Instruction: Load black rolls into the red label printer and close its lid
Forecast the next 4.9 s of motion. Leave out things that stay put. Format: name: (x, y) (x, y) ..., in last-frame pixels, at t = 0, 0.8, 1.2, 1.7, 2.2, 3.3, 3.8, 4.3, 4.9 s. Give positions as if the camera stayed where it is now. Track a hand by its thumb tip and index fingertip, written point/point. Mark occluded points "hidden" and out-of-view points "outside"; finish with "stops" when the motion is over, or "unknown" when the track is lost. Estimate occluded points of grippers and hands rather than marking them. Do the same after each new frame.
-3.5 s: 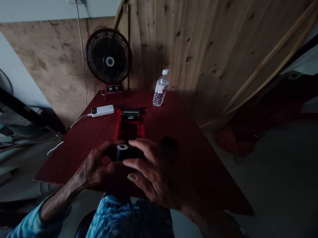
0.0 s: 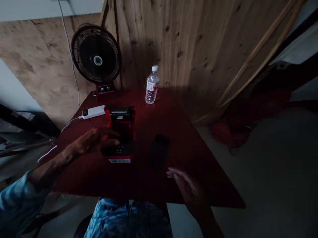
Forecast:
red and black label printer with hinged lid: (121, 135) (121, 135) (121, 135) (121, 135) (121, 135) (121, 141) (123, 141) (123, 141) (120, 134)
left hand: (119, 139)/(121, 136) (119, 137)/(120, 139) (118, 148)/(121, 148) (119, 163)/(122, 150) (119, 160)/(125, 149) (106, 155)/(108, 139) (106, 141)/(109, 131) (106, 143)/(110, 133) (104, 140)/(105, 137)
right hand: (175, 174)/(167, 169) (176, 173)/(169, 169) (176, 173)/(168, 168) (157, 157)/(150, 153) (132, 112)/(129, 104) (140, 143)/(132, 137) (146, 145)/(140, 135) (145, 146)/(138, 134) (145, 146)/(140, 135)

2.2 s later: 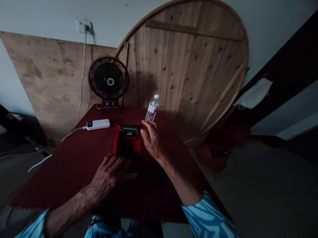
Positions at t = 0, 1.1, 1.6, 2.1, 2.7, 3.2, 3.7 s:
red and black label printer with hinged lid: (128, 149) (128, 155) (128, 155) (128, 155) (129, 147) stops
left hand: (129, 174)/(135, 163) (116, 167)/(117, 151) (116, 153)/(116, 144) (114, 156)/(115, 145) (116, 152)/(115, 149) (129, 144)/(130, 145) unknown
right hand: (143, 130)/(140, 122) (148, 158)/(140, 152) (152, 161)/(147, 150) (151, 162)/(147, 150) (152, 161)/(151, 151) (156, 161)/(152, 151) (155, 161)/(150, 153)

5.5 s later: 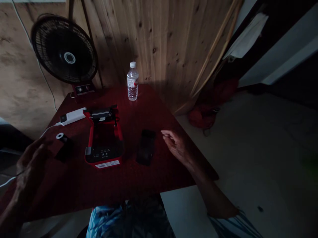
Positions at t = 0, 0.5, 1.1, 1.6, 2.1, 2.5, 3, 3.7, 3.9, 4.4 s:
black roll with white core: (148, 136) (148, 137) (118, 177) (107, 163) (109, 168) (109, 173) (104, 185) (96, 157) (85, 133) hidden
left hand: (51, 144)/(50, 138) (70, 164)/(70, 159) (112, 184)/(118, 166) (112, 174)/(104, 161) (115, 177)/(106, 163) (109, 182)/(104, 161) (96, 196)/(101, 180) (83, 167)/(90, 153) (82, 145)/(84, 142) (97, 136)/(104, 134)
right hand: (164, 135)/(161, 132) (149, 138)/(147, 132) (130, 172)/(112, 168) (122, 178)/(120, 171) unknown

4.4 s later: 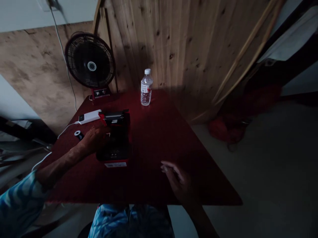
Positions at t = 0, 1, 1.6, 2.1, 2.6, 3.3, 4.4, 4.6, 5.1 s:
right hand: (166, 166)/(160, 163) (167, 166)/(161, 162) (166, 166)/(161, 163) (163, 166)/(160, 163) (135, 137)/(132, 133) (131, 126)/(126, 123) (145, 144)/(139, 135) (144, 142)/(139, 136) (139, 144)/(133, 140)

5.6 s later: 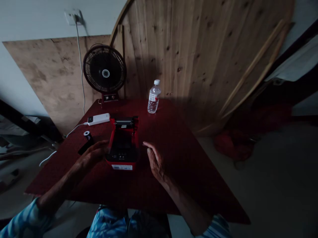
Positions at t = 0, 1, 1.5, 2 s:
left hand: (108, 148)/(110, 142) (122, 139)/(121, 140) unknown
right hand: (149, 149)/(142, 144) (145, 152)/(138, 148) stops

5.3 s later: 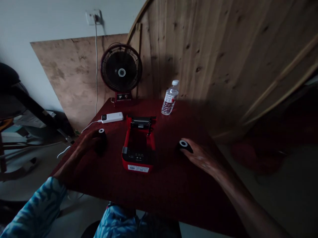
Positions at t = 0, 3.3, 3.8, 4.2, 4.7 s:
black roll with white core: (102, 136) (117, 151) (140, 143) hidden hidden
left hand: (102, 137)/(102, 131) (115, 159)/(115, 143) (136, 141)/(143, 141) (140, 141)/(142, 145) (137, 147)/(138, 149)
right hand: (182, 147)/(179, 141) (136, 224)/(125, 209) (168, 178)/(161, 171) stops

